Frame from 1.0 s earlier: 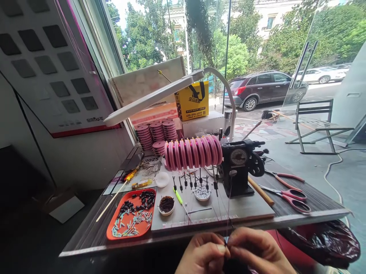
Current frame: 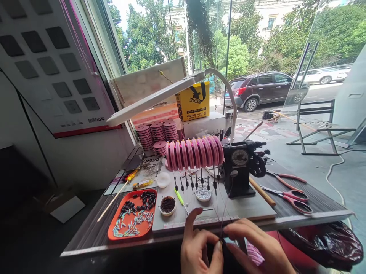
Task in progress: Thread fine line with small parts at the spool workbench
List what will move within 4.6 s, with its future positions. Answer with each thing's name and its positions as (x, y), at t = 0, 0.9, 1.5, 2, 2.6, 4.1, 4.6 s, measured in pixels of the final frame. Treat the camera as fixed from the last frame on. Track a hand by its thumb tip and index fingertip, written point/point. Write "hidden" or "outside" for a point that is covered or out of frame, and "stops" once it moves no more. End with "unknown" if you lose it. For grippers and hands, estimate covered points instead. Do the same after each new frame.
thin pink fishing line with small dark fittings: (221, 237) (222, 239) (197, 218) (202, 227) (213, 234) (208, 222) (210, 217)
left hand: (220, 240)/(221, 250) (220, 243)/(221, 250) (200, 231)/(213, 229) (209, 236)/(210, 240) (212, 238)/(211, 234) (209, 224)/(211, 234) (208, 228)/(218, 234)
right hand: (231, 241)/(225, 237) (233, 249)/(235, 261) (197, 211)/(206, 223) (215, 236)/(208, 249) (222, 257)/(210, 253) (203, 207)/(210, 213) (207, 210)/(209, 208)

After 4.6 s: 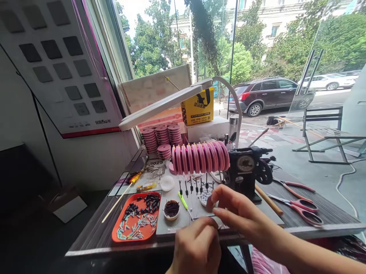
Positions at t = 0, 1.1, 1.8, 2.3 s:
thin pink fishing line with small dark fittings: (216, 222) (217, 227) (221, 237) (220, 237)
left hand: (214, 233)/(224, 240) (215, 236)/(221, 243) (214, 243)/(216, 238) (214, 243)/(217, 240)
right hand: (214, 214)/(216, 213) (211, 220)/(212, 223) (240, 269)/(227, 268) (231, 264)/(217, 261)

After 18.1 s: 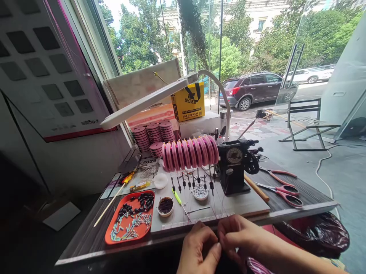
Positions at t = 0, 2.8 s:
left hand: (221, 244)/(219, 256) (219, 233)/(225, 246)
right hand: (226, 247)/(224, 249) (234, 231)/(231, 234)

